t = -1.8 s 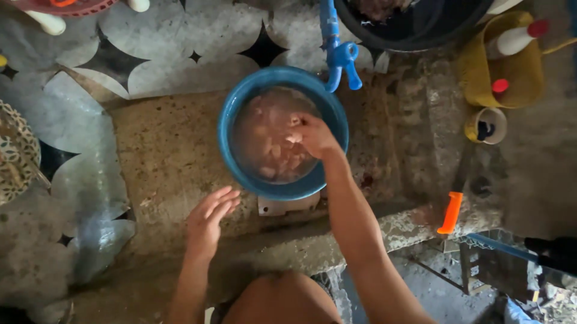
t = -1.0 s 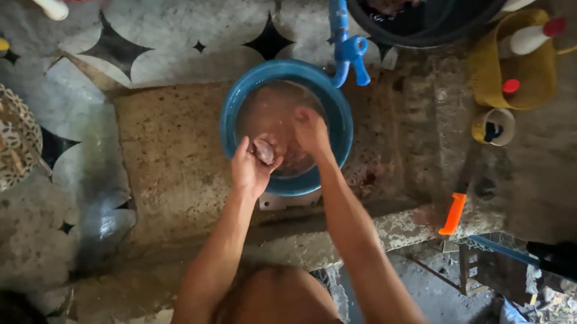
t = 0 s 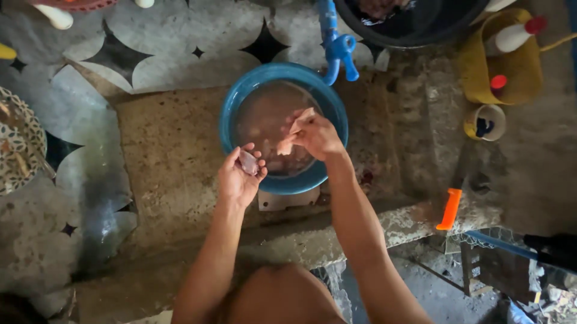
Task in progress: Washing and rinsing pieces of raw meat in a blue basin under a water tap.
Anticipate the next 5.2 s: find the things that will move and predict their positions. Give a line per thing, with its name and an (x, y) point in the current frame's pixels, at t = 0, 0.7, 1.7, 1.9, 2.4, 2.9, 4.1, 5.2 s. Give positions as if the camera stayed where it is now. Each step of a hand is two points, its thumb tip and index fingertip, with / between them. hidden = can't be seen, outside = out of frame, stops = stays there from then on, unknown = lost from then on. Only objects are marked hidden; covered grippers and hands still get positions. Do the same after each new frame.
purplish raw meat piece: (248, 162) (254, 158) (242, 165) (242, 165) (240, 167) (239, 165) (247, 167) (293, 154)
pale strip of raw meat: (290, 138) (242, 169) (233, 169) (233, 170) (231, 173) (231, 172) (238, 172) (284, 160)
round yellowish meat piece: hidden hidden (293, 128) (296, 129) (335, 93) outside hidden hidden
left hand: (238, 148)/(251, 146) (236, 144)/(250, 145) (224, 147)/(239, 149) (226, 147)/(240, 150) (226, 151)/(238, 151) (226, 152)/(235, 153) (226, 151)/(244, 148) (283, 131)/(299, 132)
right hand: (299, 121)/(296, 119) (272, 145)/(271, 128) (296, 126)/(290, 115) (295, 126)/(294, 120) (332, 96)/(331, 89) (399, 1)/outside (302, 137)/(294, 137) (299, 142)/(295, 117)

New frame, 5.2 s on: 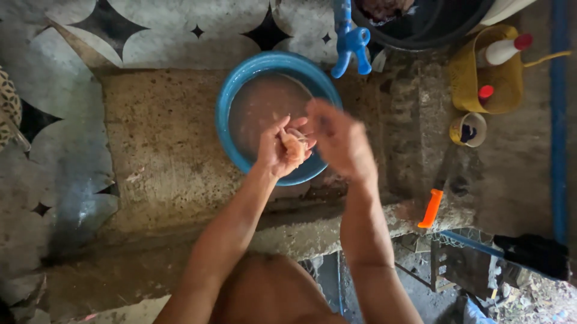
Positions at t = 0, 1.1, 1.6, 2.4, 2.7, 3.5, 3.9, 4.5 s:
purplish raw meat piece: (297, 139) (245, 152) (267, 148) hidden hidden hidden hidden hidden
pale strip of raw meat: (288, 144) (231, 162) (255, 156) hidden hidden hidden hidden hidden
left hand: (289, 114)/(304, 116) (225, 133)/(244, 127) (249, 131)/(268, 123) (333, 89)/(339, 67) (234, 181)/(232, 170) (261, 140)/(262, 135) (256, 132)/(260, 123) (243, 142)/(250, 122)
right hand: (309, 124)/(307, 99) (306, 119)/(299, 113) (314, 119)/(294, 112) (334, 157)/(333, 151) (266, 109)/(281, 83) (303, 119)/(304, 106) (285, 139)/(291, 129) (307, 133)/(303, 128)

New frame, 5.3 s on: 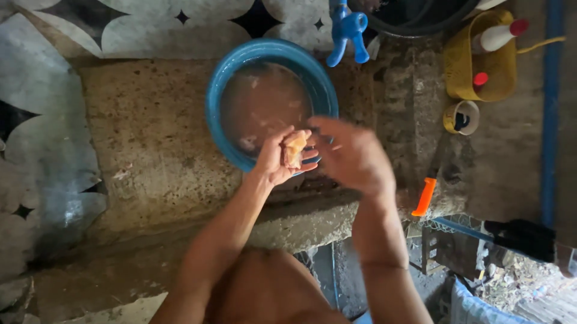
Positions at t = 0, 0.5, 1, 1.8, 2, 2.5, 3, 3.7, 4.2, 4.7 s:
handful of pale fatty meat: (294, 148) (244, 136) (236, 139) (234, 139) (244, 134) (206, 150) (217, 146) (257, 141) hidden hidden
long chicken bone: hidden hidden hidden (295, 113) (228, 141) (191, 161) (200, 158) (240, 148) hidden hidden
left hand: (294, 126)/(305, 135) (227, 116)/(253, 109) (218, 120)/(242, 111) (220, 123)/(238, 115) (226, 115)/(244, 111) (194, 138)/(207, 131) (205, 135)/(218, 127) (248, 135)/(257, 118) (329, 136)/(328, 109) (241, 153)/(234, 137)
right hand: (315, 135)/(308, 120) (269, 121)/(269, 119) (283, 129)/(284, 128) (290, 125)/(288, 110) (278, 120)/(275, 114) (255, 113)/(257, 102) (281, 109)/(275, 100) (293, 127)/(294, 111) (329, 112)/(316, 100) (316, 84)/(320, 81)

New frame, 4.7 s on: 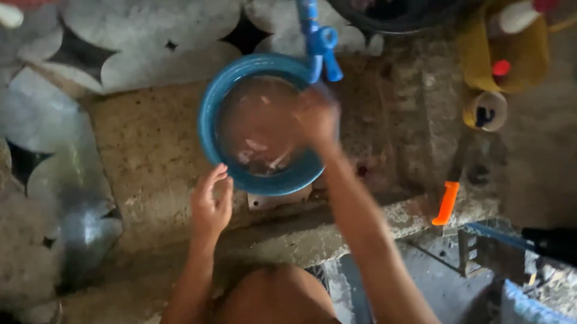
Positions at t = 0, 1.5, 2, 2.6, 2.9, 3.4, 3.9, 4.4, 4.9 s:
handful of pink meat scraps: hidden hidden (244, 163) (208, 186) (221, 187) (218, 187) (217, 182) (213, 187) (206, 191)
left hand: (230, 180)/(223, 164) (199, 192)/(195, 179) (229, 150)/(238, 147) (208, 173)/(206, 157) (219, 170)/(225, 158) (219, 173)/(225, 168) (214, 168)/(222, 163) (209, 189)/(211, 155) (199, 192)/(202, 158)
right hand: (308, 97)/(313, 94) (244, 142)/(239, 125) (255, 131)/(249, 126) (260, 163)/(272, 151) (267, 168)/(270, 147) (281, 108)/(278, 97) (279, 111)/(276, 105) (256, 121)/(259, 105) (233, 139)/(240, 125)

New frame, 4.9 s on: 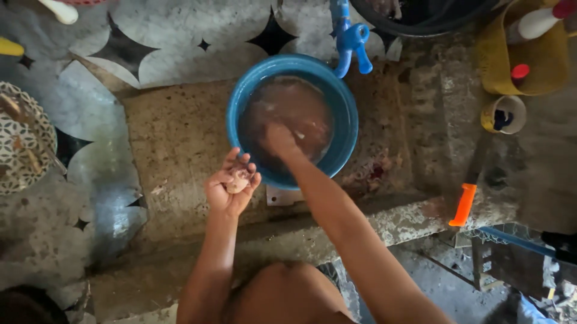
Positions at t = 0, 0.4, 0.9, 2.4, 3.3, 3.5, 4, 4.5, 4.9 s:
handful of pink meat scraps: (237, 180) (233, 182) (258, 183) (243, 178) (241, 178) (233, 181) (243, 178) (288, 171) outside
small pale meat scrap: hidden hidden hidden hidden hidden hidden (323, 129) (324, 144) (410, 110)
left hand: (230, 180)/(234, 148) (227, 181)/(231, 150) (249, 183)/(260, 146) (234, 173)/(241, 160) (232, 175)/(237, 159) (223, 179)/(225, 163) (232, 175)/(238, 159) (280, 164)/(285, 152) outside
right hand: (258, 135)/(264, 122) (280, 132)/(281, 115) (306, 140)/(303, 130) (308, 140)/(310, 118) (274, 125)/(267, 119) (268, 125)/(271, 122) (332, 119)/(325, 114) (322, 143)/(322, 138) (421, 100)/(411, 97)

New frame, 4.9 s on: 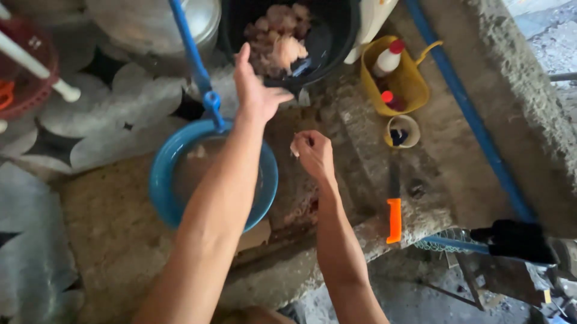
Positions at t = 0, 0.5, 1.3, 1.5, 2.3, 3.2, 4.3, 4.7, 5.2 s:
tan raw meat piece: hidden hidden (235, 187) (233, 187) (173, 232) (160, 239) (187, 234) (197, 227) (166, 244)
left hand: (248, 54)/(248, 57) (167, 271)/(171, 263) (173, 247)/(177, 236) (192, 223)/(196, 215) (165, 216)/(177, 211) (152, 224)/(162, 217) (180, 215)/(191, 210) (185, 206)/(198, 206) (157, 225)/(167, 225)

